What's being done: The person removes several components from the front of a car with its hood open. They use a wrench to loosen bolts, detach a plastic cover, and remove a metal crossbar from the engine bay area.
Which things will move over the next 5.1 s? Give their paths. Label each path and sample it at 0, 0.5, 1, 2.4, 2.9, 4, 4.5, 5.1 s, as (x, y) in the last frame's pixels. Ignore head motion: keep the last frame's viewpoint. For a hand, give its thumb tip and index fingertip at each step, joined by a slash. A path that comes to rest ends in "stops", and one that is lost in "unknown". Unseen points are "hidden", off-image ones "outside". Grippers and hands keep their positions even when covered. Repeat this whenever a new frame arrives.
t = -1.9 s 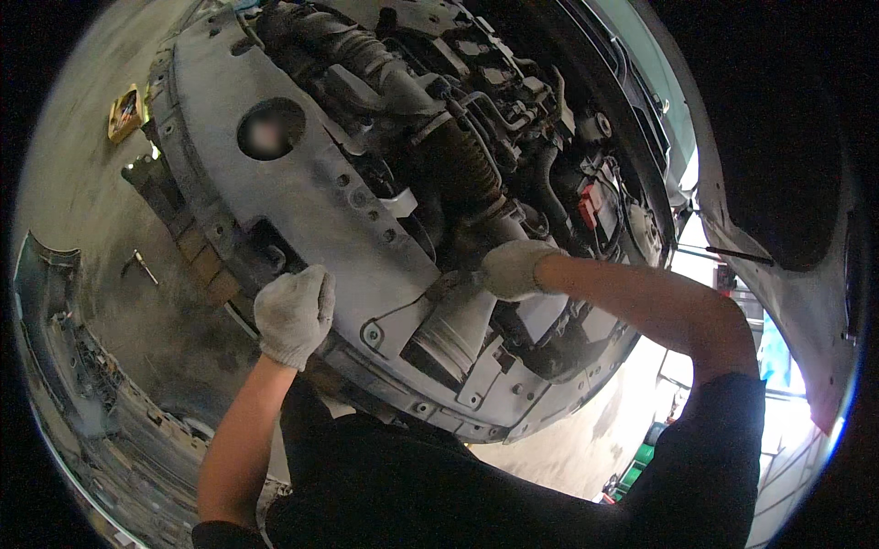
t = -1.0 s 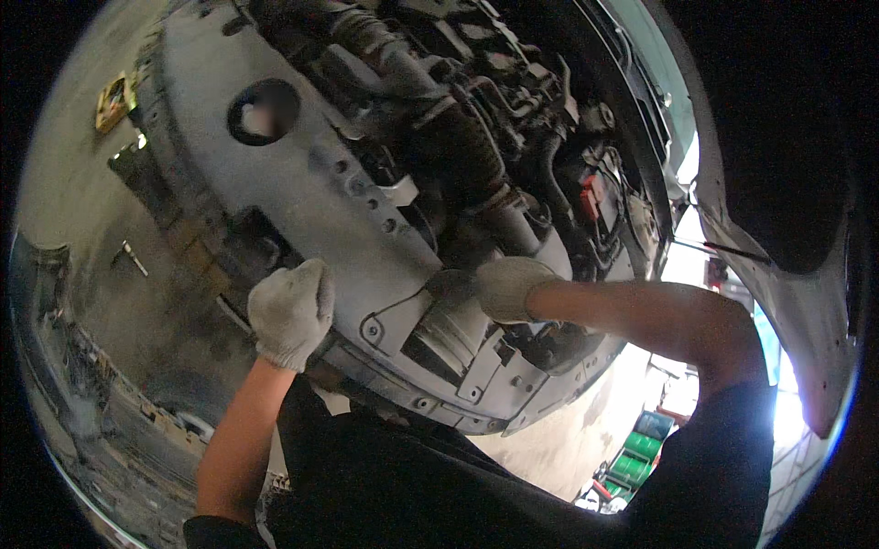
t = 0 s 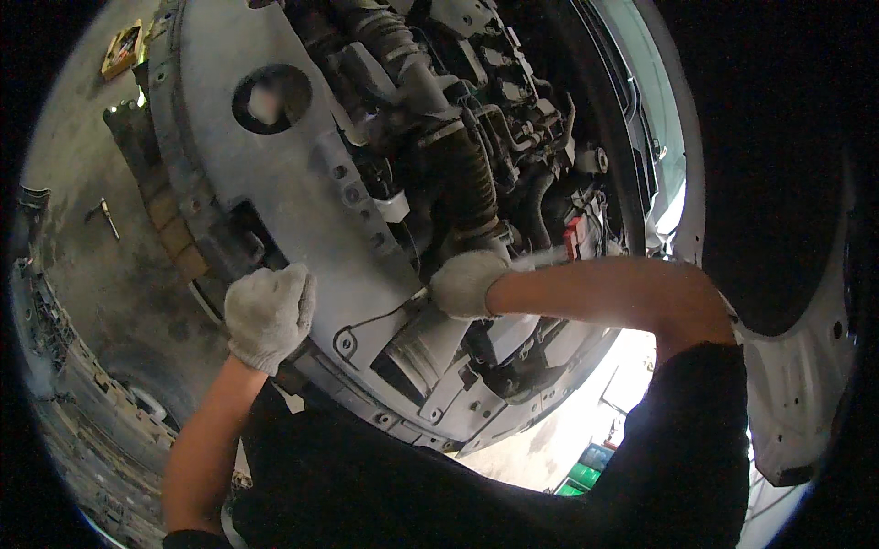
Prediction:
metal trim clip pry tool: (529, 261) (505, 274) (498, 247) (618, 366) (391, 485) (425, 511) (391, 474) (375, 471)
left hand: (307, 278)/(299, 279) (308, 268)/(294, 276) (311, 263)/(296, 268) (316, 269)/(305, 265) (370, 435)/(368, 434) (453, 505)/(449, 498) (445, 482)/(435, 479) (387, 469)/(377, 459)
right hand: (455, 295)/(459, 291) (446, 302)/(450, 300) (448, 290)/(450, 284) (544, 356)/(556, 348) (393, 483)/(382, 483) (444, 504)/(447, 500) (394, 492)/(394, 485) (386, 476)/(384, 473)

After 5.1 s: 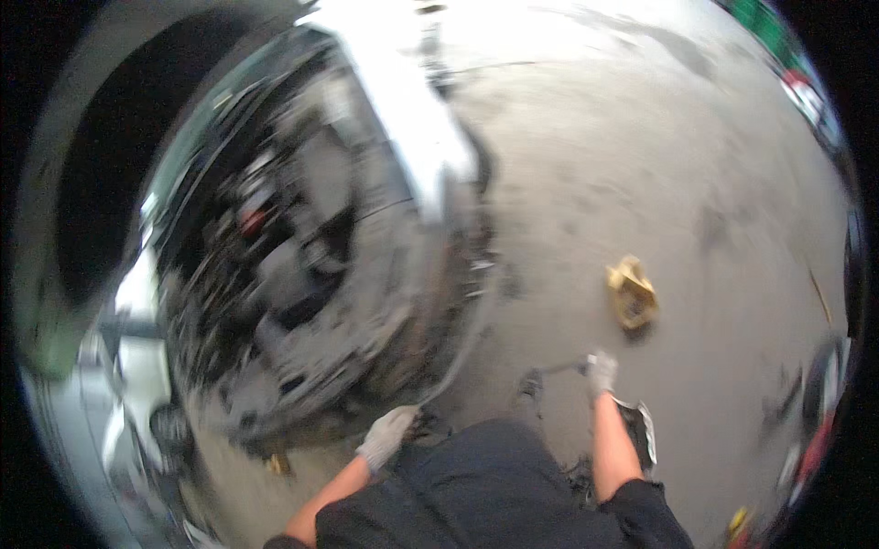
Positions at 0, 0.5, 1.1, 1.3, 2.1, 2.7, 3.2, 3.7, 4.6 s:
metal trim clip pry tool: (571, 366) (458, 406) (360, 337) (367, 356) (353, 320) (344, 358) (313, 393) stops
left hand: (408, 417)/(414, 414) (280, 437)/(272, 431) (257, 397)/(251, 388) (273, 361)/(268, 353) (280, 420)/(269, 407) (278, 434)/(277, 428) (303, 439)/(312, 433) (308, 438)/(317, 432) (283, 400)/(290, 405)
right hand: (586, 355)/(584, 355) (431, 356)/(431, 352) (319, 336)/(328, 320) (320, 348)/(329, 331) (315, 333)/(324, 325) (329, 364)/(332, 358) (319, 402)/(324, 392) (315, 410)/(322, 404) (310, 408)/(324, 400)

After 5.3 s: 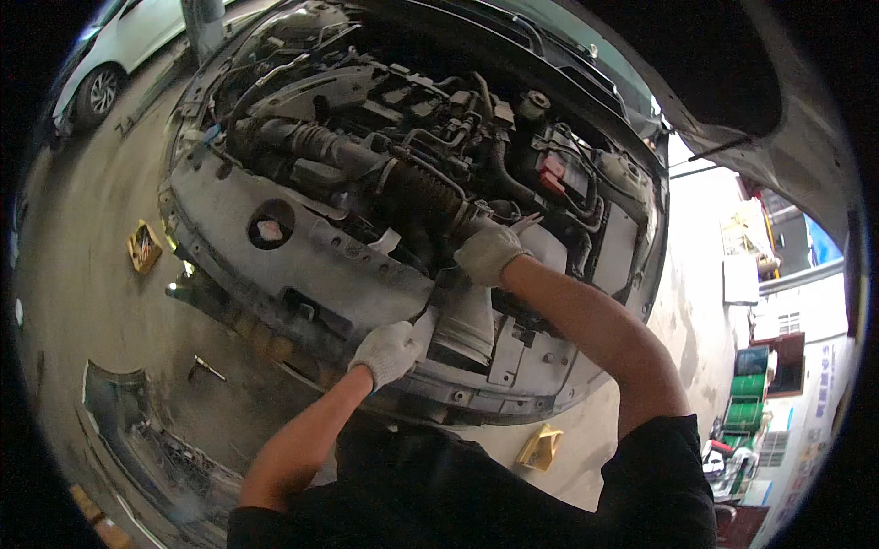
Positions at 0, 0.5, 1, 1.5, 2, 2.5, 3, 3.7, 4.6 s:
metal trim clip pry tool: (514, 229) (475, 199) (475, 215) (473, 215) (494, 210) (508, 221) (503, 232) (504, 229) (446, 261)
right hand: (478, 268)/(479, 264) (463, 249)/(460, 249) (456, 268)/(462, 262) (458, 268)/(456, 266) (466, 253)/(472, 248) (465, 270)/(475, 265) (469, 282)/(469, 279) (474, 282)/(473, 277) (457, 269)/(456, 262)

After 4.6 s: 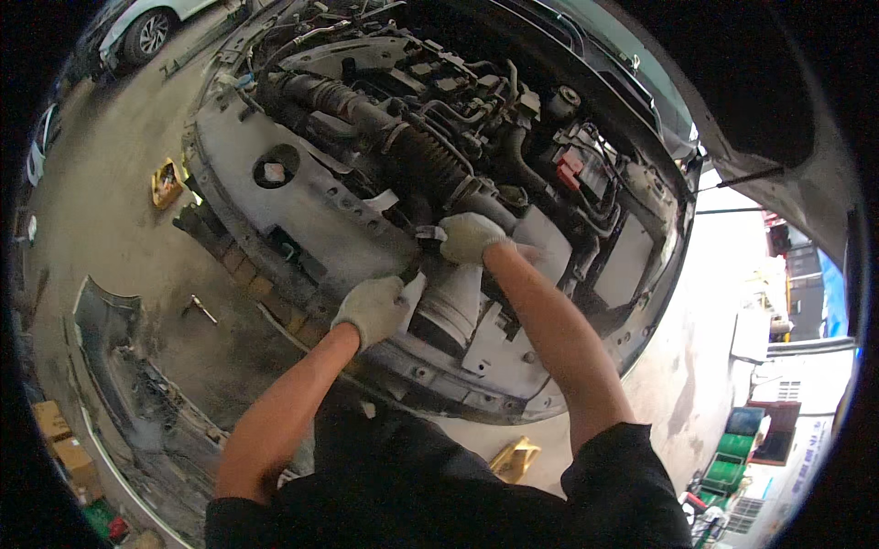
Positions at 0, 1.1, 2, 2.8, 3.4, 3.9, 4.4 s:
metal trim clip pry tool: (439, 233) (484, 384) (470, 380) (432, 370) (446, 389) (434, 386) (448, 387)
gray plastic air intake duct: (450, 302) (452, 287) (438, 289) (431, 274) (433, 281) (426, 278) (431, 285)
left hand: (401, 300)/(394, 295) (390, 275)/(378, 282) (468, 254)/(443, 237) (454, 246)/(431, 227) (472, 241)/(458, 247) (455, 243)/(439, 237) (463, 247)/(436, 235)
right hand: (449, 243)/(451, 237) (480, 337)/(475, 338) (475, 336)/(473, 333) (450, 327)/(451, 327) (463, 332)/(457, 331) (452, 334)/(449, 334) (461, 336)/(459, 336)

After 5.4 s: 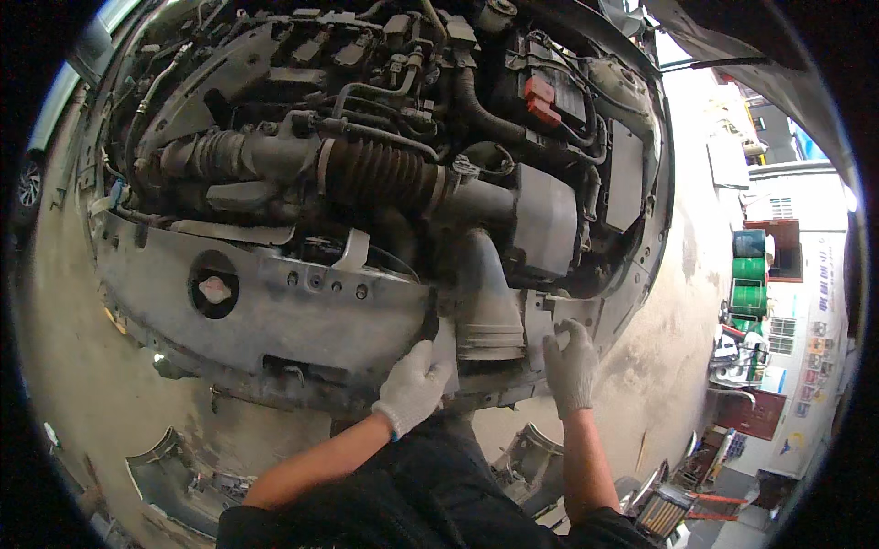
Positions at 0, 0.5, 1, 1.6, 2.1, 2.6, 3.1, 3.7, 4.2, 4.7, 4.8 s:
metal trim clip pry tool: (563, 339) (515, 348) (521, 345) (515, 348) (510, 340) (508, 335) (535, 314) (507, 239) (516, 235) (488, 243) (482, 246)
gray plastic air intake duct: (486, 305) (487, 297) (491, 298) (489, 301) (487, 302) (486, 296) (486, 297) (500, 308) (510, 305) (486, 316) (480, 317)
left hand: (447, 364)/(436, 365) (454, 369)/(443, 368) (455, 369)/(440, 348) (454, 381)/(456, 359) (462, 374)/(436, 355) (464, 365)/(454, 346) (464, 365)/(457, 345) (497, 366)/(475, 335) (476, 352)/(479, 343) (470, 236)/(462, 236) (474, 236)/(462, 238)
right hand: (544, 344)/(557, 332) (517, 360)/(530, 313) (529, 356)/(530, 310) (526, 351)/(525, 308) (519, 351)/(523, 309) (515, 349)/(525, 309) (530, 324)/(535, 301) (481, 257)/(511, 260) (495, 257)/(513, 257) (483, 255)/(497, 258) (480, 258)/(493, 261)

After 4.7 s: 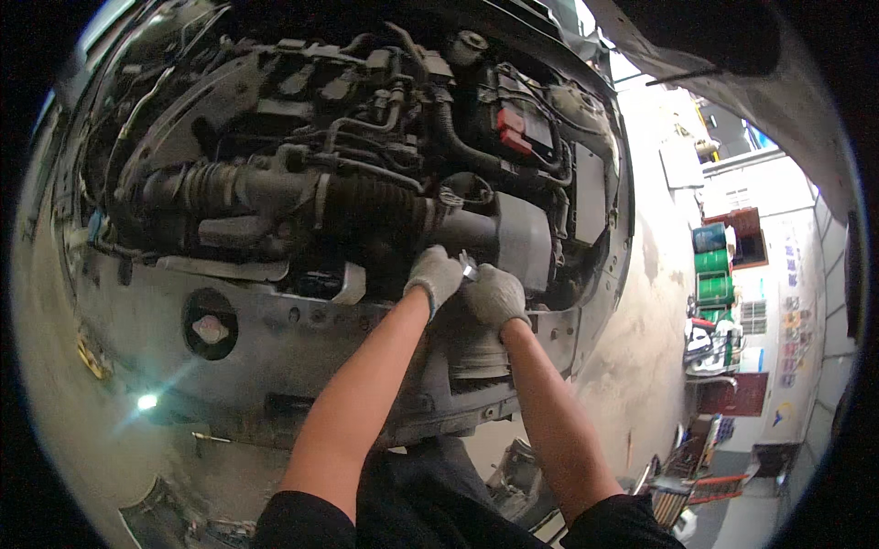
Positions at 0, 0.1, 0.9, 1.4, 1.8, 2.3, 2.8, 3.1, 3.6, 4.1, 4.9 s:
metal trim clip pry tool: (470, 270) (465, 273) (466, 306) (464, 281) (463, 282) (450, 269) (577, 252) (639, 310) (627, 172) (577, 372) (469, 386)
gray plastic air intake duct: (474, 338) (465, 340) (420, 346) (432, 331) (432, 329) (438, 329) (541, 317) (592, 340) (551, 192) (562, 194) (562, 194)
left hand: (453, 265)/(444, 265) (456, 265)/(443, 267) (417, 251)/(403, 262) (423, 242)/(408, 251) (418, 247)/(406, 250) (430, 255)/(416, 263) (518, 204)/(520, 205) (410, 258)/(407, 263) (311, 447)/(300, 435) (330, 424)/(331, 426) (293, 413)/(290, 405)
right hand: (466, 282)/(479, 283) (464, 284)/(475, 286) (446, 291)/(456, 292) (460, 281)/(458, 285) (456, 281)/(454, 281) (454, 293)/(460, 291) (570, 284)/(561, 266) (628, 312)/(619, 299) (623, 186)/(618, 188) (571, 368)/(570, 361) (454, 412)/(458, 381)

